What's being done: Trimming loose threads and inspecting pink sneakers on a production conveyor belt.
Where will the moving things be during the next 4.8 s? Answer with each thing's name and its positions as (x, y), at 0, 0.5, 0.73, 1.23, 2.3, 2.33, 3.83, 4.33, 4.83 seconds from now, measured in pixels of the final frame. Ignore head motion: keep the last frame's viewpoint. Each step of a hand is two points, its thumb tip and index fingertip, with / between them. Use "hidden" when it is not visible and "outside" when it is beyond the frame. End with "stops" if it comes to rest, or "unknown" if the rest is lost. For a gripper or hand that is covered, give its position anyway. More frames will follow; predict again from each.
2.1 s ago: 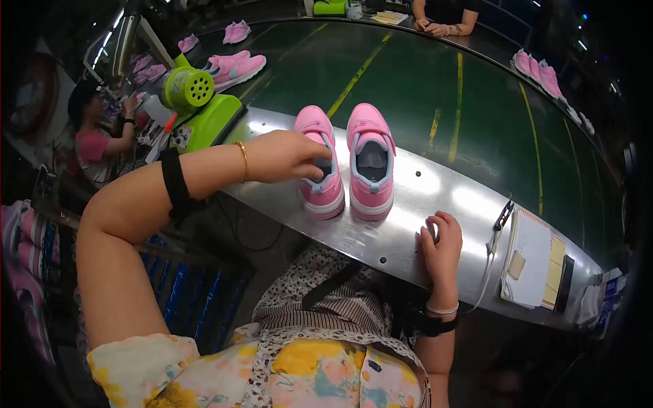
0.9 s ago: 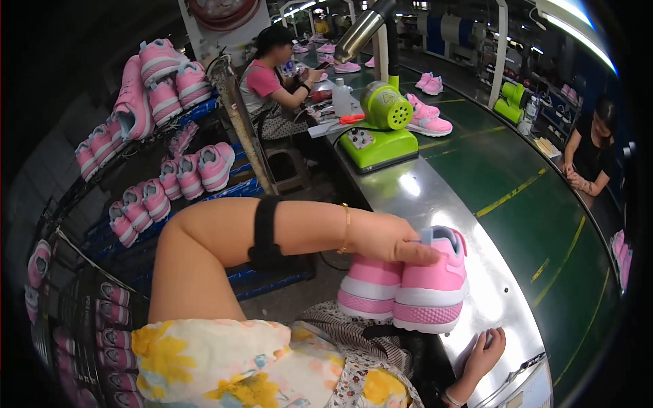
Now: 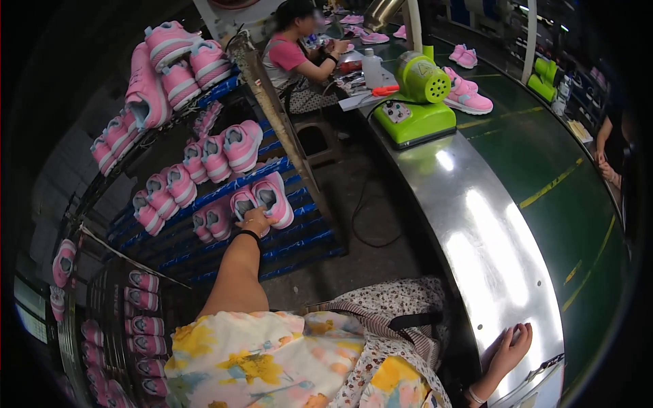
pair of pink sneakers: (261, 202) (301, 178) stops
black thread snips: (546, 365) (546, 365) (546, 365) (546, 365) (488, 296) (490, 298) (481, 323) (463, 346) (465, 356)
left hand: (279, 222)/(263, 210) (311, 238)/(311, 216) (408, 279)/(421, 265) (474, 323)/(484, 316) (485, 309)/(499, 272) (487, 311)/(500, 273) (479, 335)/(491, 329) (464, 357)/(493, 344) (465, 361)/(498, 346)
right hand: (513, 332)/(520, 328) (509, 338)/(518, 332) (508, 341)/(513, 333) (509, 336)/(519, 324) (476, 324)/(484, 323) (478, 324)/(485, 324) (499, 360)/(518, 351) (492, 366)/(522, 361) (491, 368)/(521, 364)

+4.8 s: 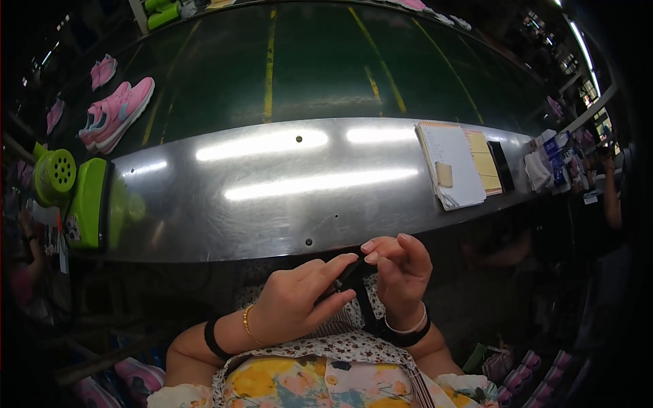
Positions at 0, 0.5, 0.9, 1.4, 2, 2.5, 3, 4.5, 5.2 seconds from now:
black thread snips: (347, 274) (359, 281) (364, 278) (368, 276) (370, 275) (371, 274) (370, 276) (368, 268) (369, 269)
left hand: (350, 297)/(352, 254) (358, 300)/(358, 256) (362, 301)/(364, 251) (365, 299)/(370, 250) (366, 299)/(369, 249) (369, 296)/(373, 248) (370, 297)/(374, 248) (366, 292)/(367, 247) (366, 293)/(370, 250)
right hand: (378, 264)/(397, 232) (375, 261)/(410, 244) (374, 261)/(408, 251) (378, 262)/(411, 252) unknown

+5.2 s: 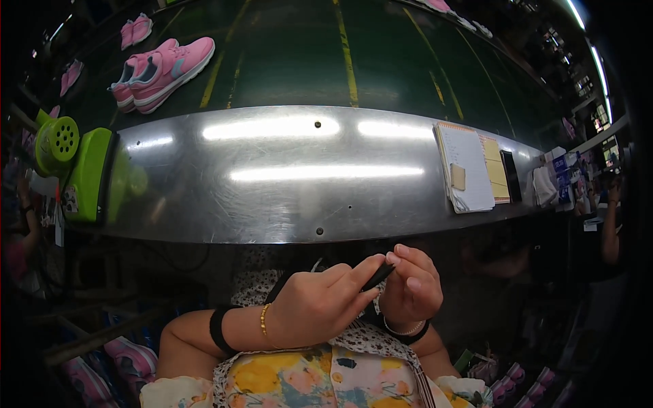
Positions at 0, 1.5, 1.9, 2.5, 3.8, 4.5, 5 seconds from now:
right hand: (387, 263)/(410, 275) (407, 272)/(430, 212) (408, 276)/(429, 210) (403, 272)/(431, 216) (384, 267)/(426, 264) (383, 270)/(415, 275) (382, 270)/(411, 281)

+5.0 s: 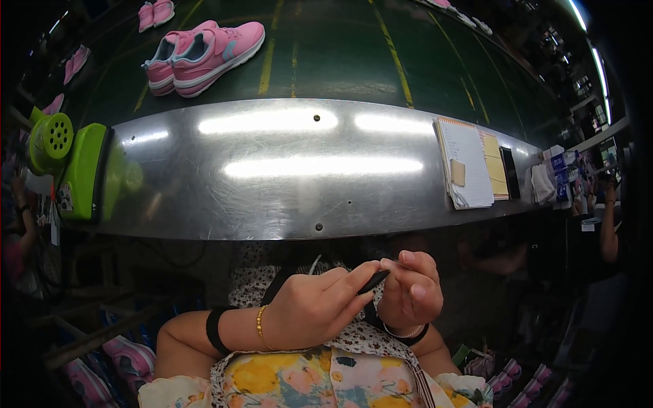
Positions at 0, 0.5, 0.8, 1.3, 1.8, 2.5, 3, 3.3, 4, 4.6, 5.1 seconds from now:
black thread snips: (373, 280) (372, 279) (374, 278) (366, 278) (361, 280) (336, 275) (331, 279) (319, 282) (278, 234) (426, 140) (422, 147)
pink sneaker: (179, 52) (179, 52) (179, 52) (179, 52) (179, 52) (179, 52) (179, 52) (179, 52) (179, 52) (199, 36) (179, 60)
pink sneaker: (216, 58) (216, 58) (216, 58) (216, 58) (216, 58) (216, 58) (216, 58) (216, 58) (216, 58) (242, 47) (260, 86)
left hand: (365, 299)/(379, 259) (363, 296)/(375, 256) (361, 293)/(375, 256) (353, 291)/(367, 257) (350, 290)/(362, 258) (338, 288)/(343, 246) (332, 297)/(338, 250) (320, 300)/(326, 251) (284, 245)/(282, 219) (221, 81)/(217, 60) (254, 162)/(242, 152)
right hand: (381, 267)/(411, 280) (387, 267)/(421, 273) (385, 267)/(419, 273) (379, 270)/(409, 277) (372, 272)/(400, 280) (373, 270)/(413, 254) (381, 268)/(385, 216) (368, 282)/(372, 215) (301, 260)/(310, 211) (440, 155)/(452, 138) (316, 181)/(340, 147)

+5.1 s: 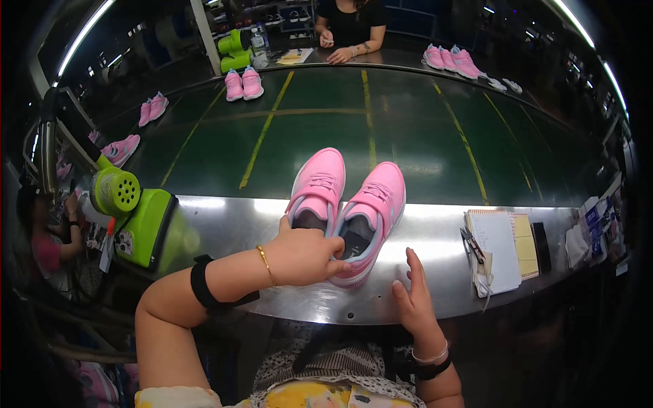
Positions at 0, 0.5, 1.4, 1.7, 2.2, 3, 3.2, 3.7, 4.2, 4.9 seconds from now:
pink sneaker: (315, 199) (334, 266) (331, 262) (333, 264) (317, 267) (327, 287) (328, 287) (328, 283) (319, 286) (303, 276)
pink sneaker: (368, 219) (387, 257) (386, 259) (390, 258) (405, 278) (408, 291) (411, 293) (419, 284) (416, 290) (401, 290)
left hand: (345, 268)/(330, 256) (315, 274)/(314, 246) (352, 209)/(351, 205) (357, 205)/(353, 208) (301, 285)/(305, 260) (315, 296)/(332, 283) (305, 293)/(331, 284) (298, 290)/(322, 278) (295, 299)/(310, 273) (279, 281)/(290, 255)
right hand: (391, 283)/(409, 252) (406, 277)/(427, 245) (399, 212)/(400, 212) (402, 212)/(402, 214) (419, 294)/(424, 267) (429, 307)/(410, 292) (435, 318)/(416, 298) (431, 319)/(430, 307) (443, 313)/(432, 294) (413, 321)/(425, 278)

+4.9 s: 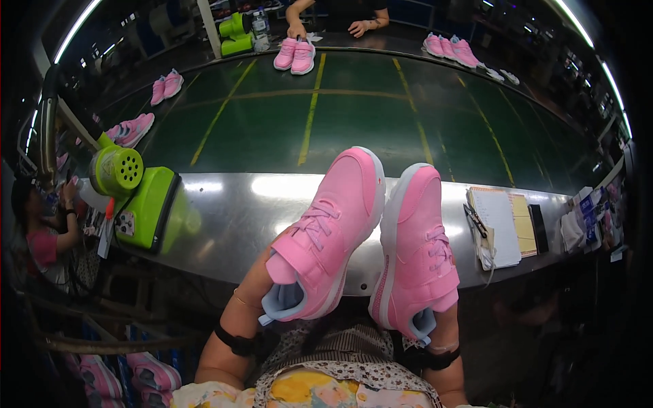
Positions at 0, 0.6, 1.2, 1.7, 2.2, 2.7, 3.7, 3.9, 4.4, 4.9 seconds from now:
pink sneaker: (326, 237) (315, 216) (202, 386) outside outside outside hidden hidden hidden hidden
pink sneaker: (416, 253) (365, 232) (203, 329) outside outside outside hidden hidden hidden hidden
left hand: (297, 249)/(306, 226) (343, 308)/(338, 272) (156, 337)/(203, 333) outside outside outside outside (195, 389)/(195, 391) (213, 335)/(191, 322) (294, 264)/(279, 233)
right hand: (429, 285)/(435, 247) (394, 242)/(403, 222) (393, 238)/(399, 217) (388, 234)/(395, 213) (386, 236)/(397, 213) (394, 227)/(406, 211) (401, 241)/(408, 218) (393, 249)/(402, 227) (391, 256)/(399, 235) (381, 256)/(390, 237)

